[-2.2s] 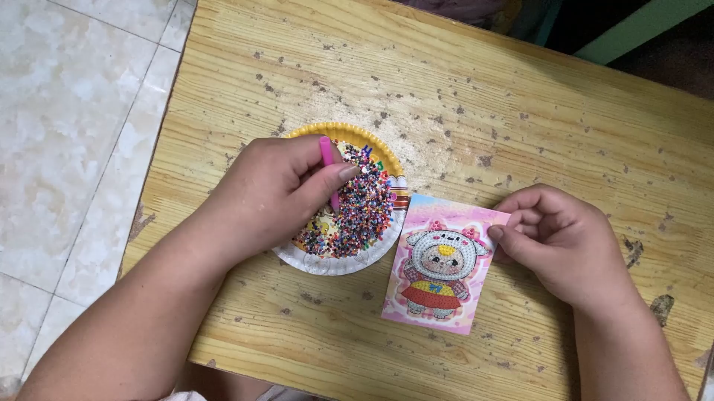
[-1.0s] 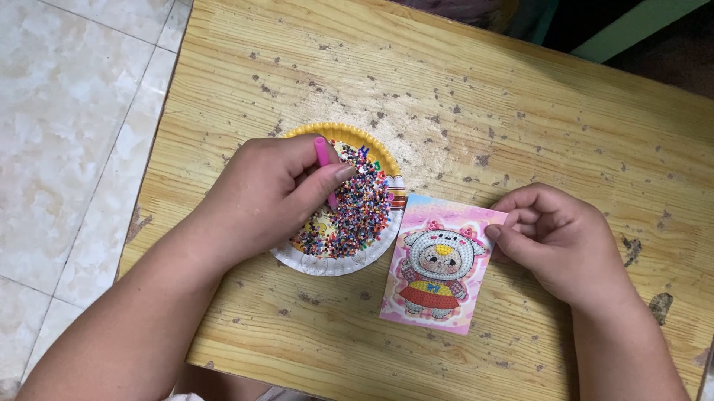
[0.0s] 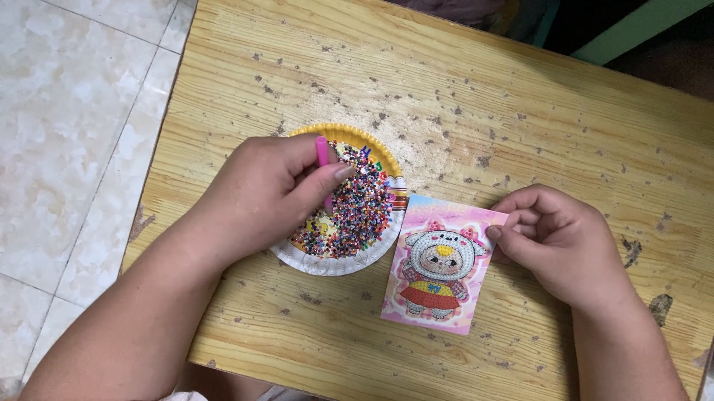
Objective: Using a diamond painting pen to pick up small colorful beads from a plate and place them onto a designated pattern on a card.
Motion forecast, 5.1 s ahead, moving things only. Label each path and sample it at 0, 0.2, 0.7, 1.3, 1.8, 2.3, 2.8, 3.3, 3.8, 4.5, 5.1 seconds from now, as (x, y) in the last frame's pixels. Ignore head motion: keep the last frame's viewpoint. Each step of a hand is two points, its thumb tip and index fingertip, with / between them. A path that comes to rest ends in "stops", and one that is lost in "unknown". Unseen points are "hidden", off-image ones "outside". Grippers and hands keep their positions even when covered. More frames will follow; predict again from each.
pink diamond painting pen: (326, 174) (308, 169) (306, 170) (276, 158) (300, 165) (283, 147) (299, 168) (265, 135) (283, 167) (285, 168) (279, 152)
pink cartoon pattern card: (442, 265) (442, 265) (442, 265) (442, 264) (443, 265) (442, 264) (442, 265) (442, 265) (442, 265) (441, 267) (434, 280)
left hand: (346, 170)/(328, 195) (330, 161)/(315, 189) (330, 155)/(329, 189) (305, 132)/(262, 181) (327, 144)/(318, 185) (303, 117)/(304, 162) (326, 139)/(326, 184) (285, 101)/(281, 155) (312, 162)/(312, 158) (312, 174)/(320, 164) (283, 190)/(293, 160)
right hand: (491, 233)/(495, 218) (491, 234)/(494, 217) (492, 234)/(494, 216) (493, 233)/(495, 217) (493, 233)/(495, 218) (493, 234)/(494, 218) (491, 233)/(494, 218) (492, 234)/(496, 219) (491, 235)/(493, 219) (490, 233)/(493, 220) (486, 244)/(479, 230)

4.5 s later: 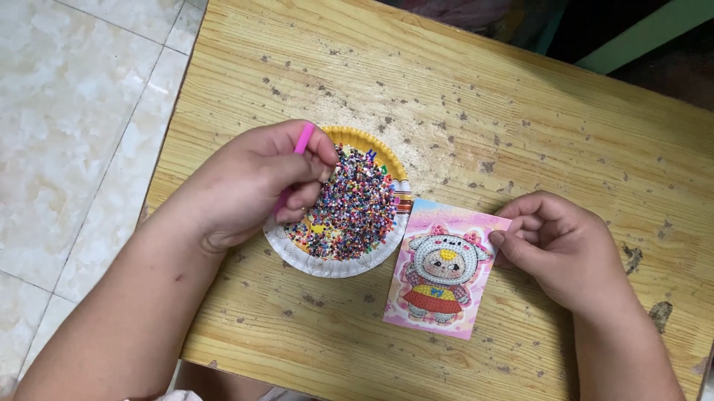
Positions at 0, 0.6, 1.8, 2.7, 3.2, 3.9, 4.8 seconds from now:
pink diamond painting pen: (293, 168) (288, 152) (211, 101) (232, 116) (243, 137) (244, 137) (316, 165)
paper plate of colorful beads: (336, 202) (336, 202) (336, 202) (328, 189) (326, 179) (329, 199) (333, 202)
pink cartoon pattern card: (444, 270) (437, 282) stops
left hand: (319, 174)/(328, 165) (290, 190)/(302, 161) (201, 59)/(263, 74) (255, 111)/(224, 157) (267, 141)/(257, 163) (272, 137)/(247, 168) (335, 173)/(340, 165)
right hand: (494, 237)/(497, 224) (489, 248)/(483, 234) (433, 222)/(416, 183) (479, 216)/(475, 213) (482, 215)/(475, 211) stops

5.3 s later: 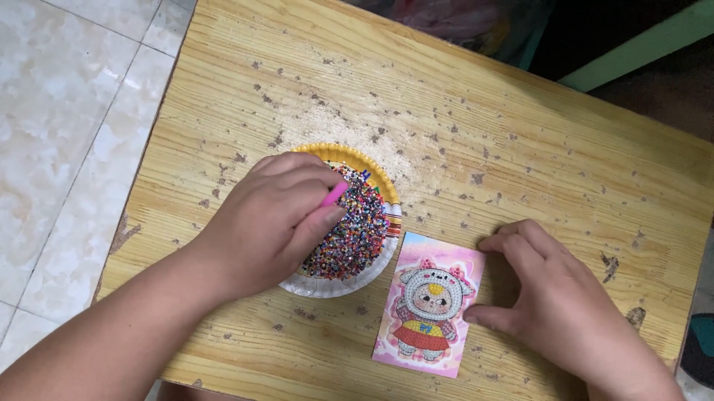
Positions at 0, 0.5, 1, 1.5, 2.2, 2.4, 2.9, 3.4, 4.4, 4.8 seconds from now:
pink diamond painting pen: (332, 197) (308, 186) (351, 256) (301, 203) (314, 199) (309, 194) (313, 200) (310, 196) (312, 194) (343, 233)
pink cartoon pattern card: (428, 304) (428, 304) (427, 311) (429, 319) (440, 290) (440, 289) (440, 288) stops
left hand: (341, 212)/(344, 198) (314, 200)/(279, 220) (349, 272)/(359, 241) (323, 213)/(325, 217) (330, 209)/(328, 208) (323, 201)/(328, 204) (325, 208)/(319, 210) (323, 203)/(322, 213) (328, 203)/(324, 201) (357, 248)/(370, 237)
right hand: (468, 321)/(482, 248) (472, 320)/(486, 266) (468, 316)/(471, 264) (468, 312)/(460, 261) (489, 272)/(483, 263) (489, 271)/(484, 263) (489, 268)/(487, 263) (490, 267)/(487, 264) (487, 264)/(481, 260) (484, 264)/(476, 255)

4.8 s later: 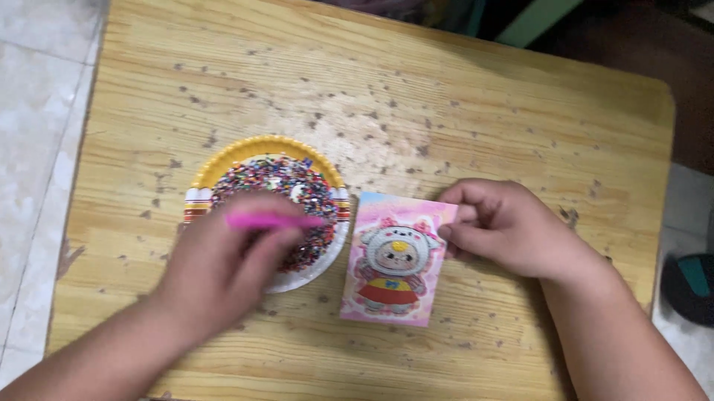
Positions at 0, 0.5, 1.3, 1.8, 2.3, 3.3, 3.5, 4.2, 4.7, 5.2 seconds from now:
pink diamond painting pen: (279, 221) (378, 266) (379, 261) (341, 233) (284, 202) (250, 175) (247, 172) (254, 188) (245, 177) (257, 172)
left hand: (296, 233)/(308, 220) (389, 275)/(400, 258) (389, 266)/(396, 255) (352, 242)/(358, 228) (291, 214)/(319, 181) (265, 171)/(271, 184) (264, 170)/(269, 182) (264, 197)/(224, 221) (267, 176)/(264, 184) (278, 176)/(273, 177)

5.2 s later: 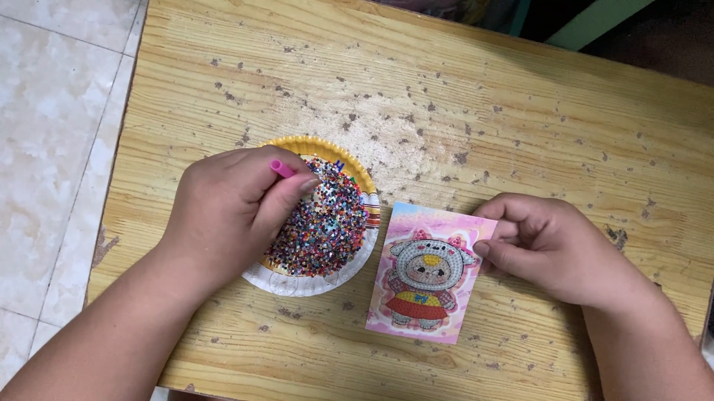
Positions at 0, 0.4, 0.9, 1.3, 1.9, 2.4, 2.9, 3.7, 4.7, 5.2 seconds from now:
pink diamond painting pen: (290, 175) (317, 216) (415, 297) (416, 293) (415, 290) (414, 289) (221, 144) (188, 75) hidden hidden
left hand: (311, 180)/(305, 180) (332, 225)/(349, 212) (411, 310)/(432, 293) (416, 305)/(433, 286) (411, 296)/(434, 282) (412, 297)/(433, 282) (232, 132)/(237, 135) (173, 54)/(202, 79) unknown
right hand: (479, 246)/(470, 243) (475, 245)/(466, 240) (474, 246)/(464, 238) (473, 246)/(464, 243) (474, 246)/(466, 241) (473, 248)/(461, 239) (488, 244)/(477, 230) (486, 238)/(478, 229) (486, 239)/(470, 225) (481, 231)/(476, 226)

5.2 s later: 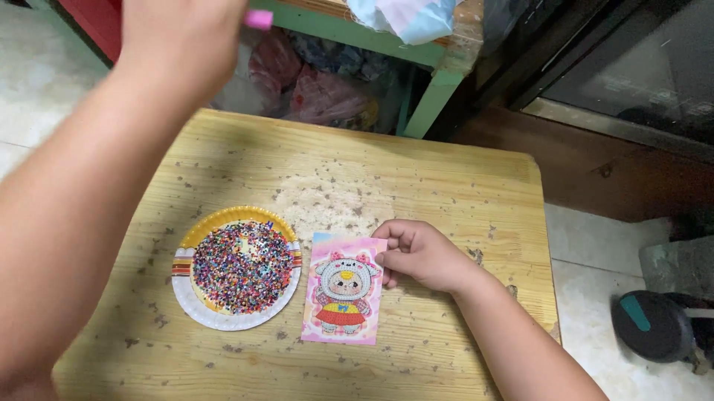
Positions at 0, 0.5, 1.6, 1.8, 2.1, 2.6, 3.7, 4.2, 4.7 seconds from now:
pink diamond painting pen: hidden (86, 209) (141, 188) (138, 187) (142, 187) (137, 182) (143, 180) (144, 180) (173, 196)

